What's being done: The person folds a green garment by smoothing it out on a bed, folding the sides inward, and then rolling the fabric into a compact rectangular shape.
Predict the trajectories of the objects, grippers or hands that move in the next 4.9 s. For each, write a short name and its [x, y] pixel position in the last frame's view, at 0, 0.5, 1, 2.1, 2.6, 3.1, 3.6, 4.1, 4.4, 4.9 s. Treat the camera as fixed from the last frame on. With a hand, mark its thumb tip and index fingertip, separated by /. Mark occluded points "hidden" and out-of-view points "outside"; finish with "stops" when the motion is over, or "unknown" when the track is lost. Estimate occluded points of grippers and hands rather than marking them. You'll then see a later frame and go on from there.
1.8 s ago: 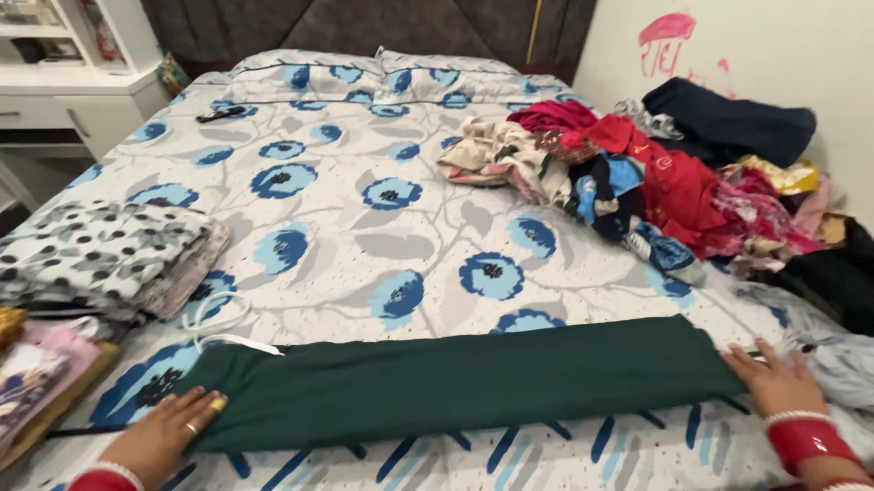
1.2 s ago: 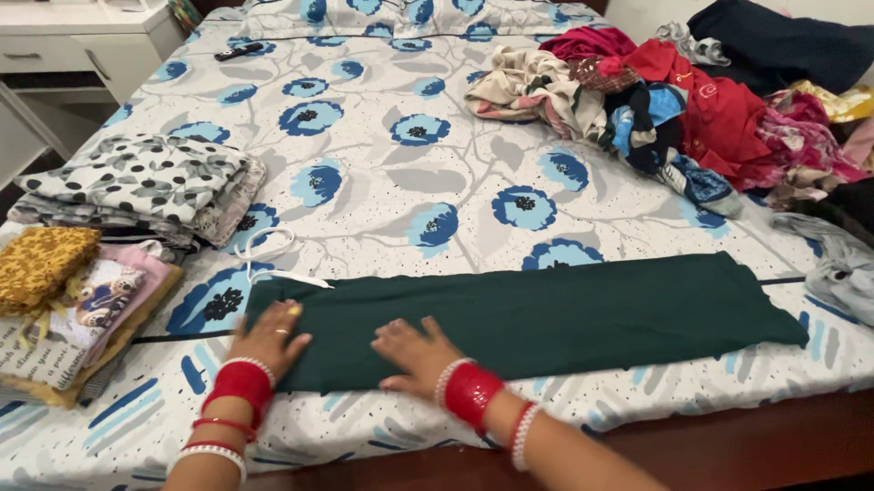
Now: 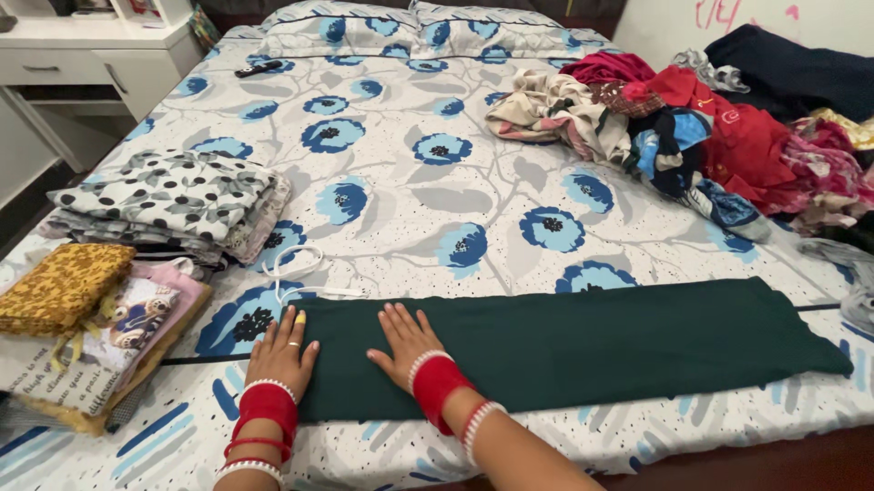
dark green garment with white drawstring: [546, 351] [546, 351] [546, 351] [546, 351] [546, 351] [546, 351] [546, 351] [537, 354] [489, 358] [458, 364]
left hand: [314, 345]/[299, 313] [419, 345]/[402, 313] [500, 332]/[481, 301] [556, 325]/[520, 288] [556, 327]/[520, 289] [556, 328]/[519, 292] [557, 329]/[521, 292] [556, 328]/[518, 292] [548, 330]/[523, 306] [514, 343]/[510, 325]
right hand: [372, 357]/[385, 315] [444, 341]/[454, 304] [510, 334]/[510, 300] [681, 324]/[689, 296] [715, 320]/[740, 294] [759, 325]/[779, 303] [719, 313]/[732, 292] [773, 304]/[814, 294] [651, 301]/[674, 283] [498, 425]/[497, 416]

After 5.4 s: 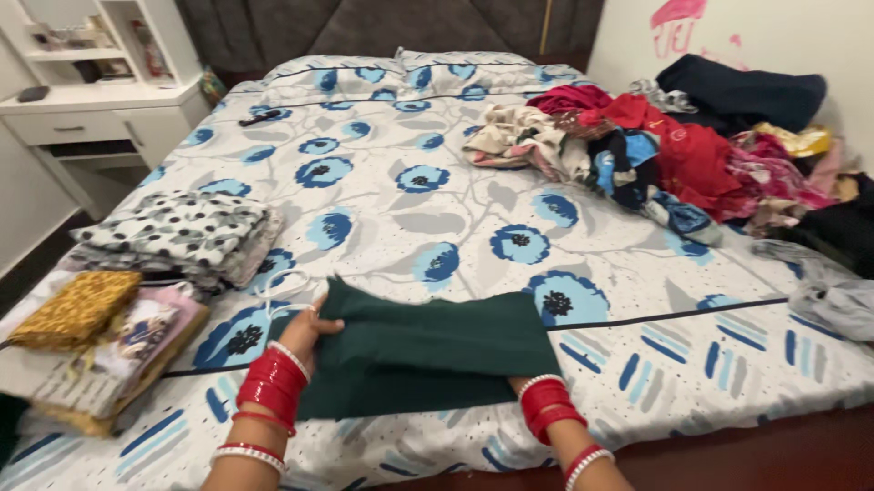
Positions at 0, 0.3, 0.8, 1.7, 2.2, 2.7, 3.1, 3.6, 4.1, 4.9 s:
dark green garment with white drawstring: [417, 352] [456, 345] [467, 355] [462, 353] [460, 352] [460, 352] [460, 352] [460, 352] [460, 352] [412, 365]
left hand: [345, 323]/[336, 293] [374, 362]/[357, 318] [363, 366]/[351, 319] [384, 339]/[385, 320] [403, 357]/[372, 330] [404, 359]/[368, 330] [405, 354]/[370, 327] [401, 358]/[368, 329] [412, 356]/[377, 329] [513, 390]/[497, 355]
right hand: [503, 343]/[503, 322] [551, 325]/[547, 315] [544, 354]/[542, 338] [533, 386]/[566, 390] [534, 336]/[560, 312] [413, 378]/[406, 341] [518, 318]/[530, 290] [412, 368]/[416, 332] [555, 337]/[580, 317] [442, 358]/[445, 312]

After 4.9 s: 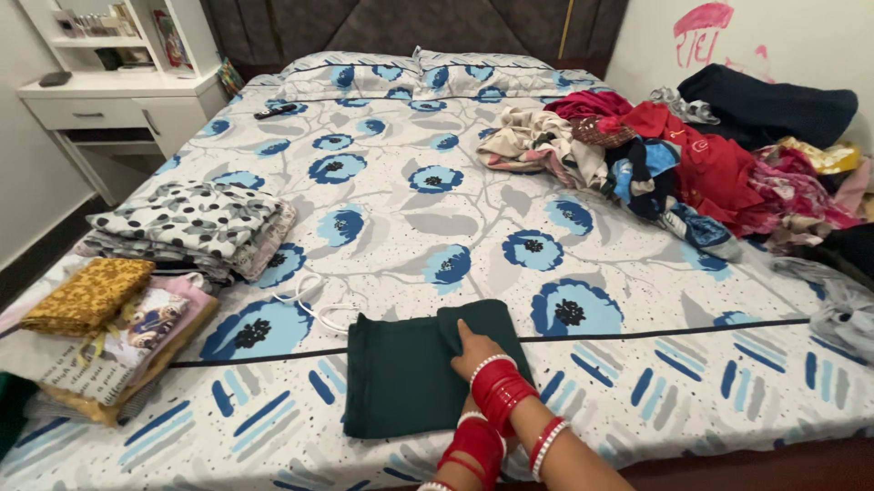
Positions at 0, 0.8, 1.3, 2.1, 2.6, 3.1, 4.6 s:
dark green garment with white drawstring: [430, 368] [437, 370] [434, 371] [434, 371] [447, 361] [424, 361] [429, 381]
left hand: [532, 399]/[516, 362] [528, 468]/[517, 435] [497, 350]/[486, 328] [482, 366]/[465, 335] [485, 377]/[466, 348] [467, 410]/[451, 384] [414, 345]/[405, 323]
right hand: [460, 362]/[464, 316] [462, 379]/[467, 339] [502, 360]/[503, 355] [477, 345]/[486, 316] [511, 350]/[509, 341] [390, 386]/[404, 336] [416, 344]/[420, 317]

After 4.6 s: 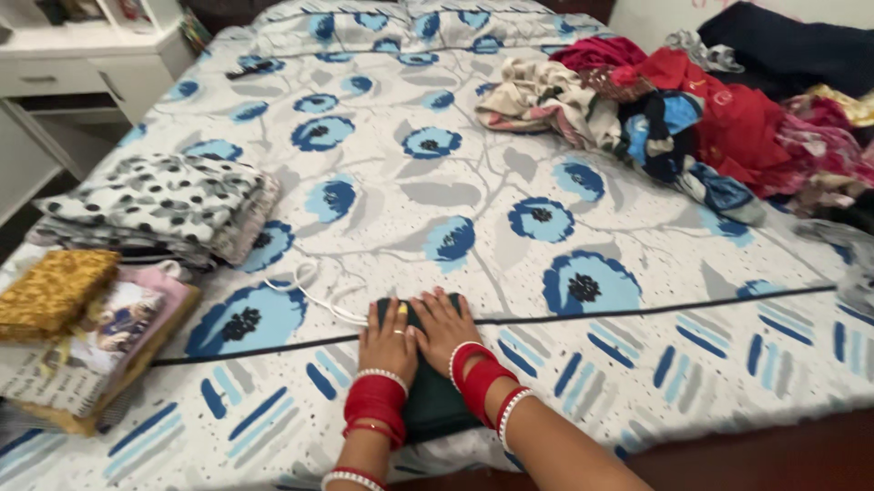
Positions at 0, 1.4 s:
dark green garment with white drawstring: [430, 368] [315, 269]
left hand: [412, 329]/[401, 305] [291, 286]/[295, 270]
right hand: [415, 329]/[417, 298] [368, 340]/[378, 312]

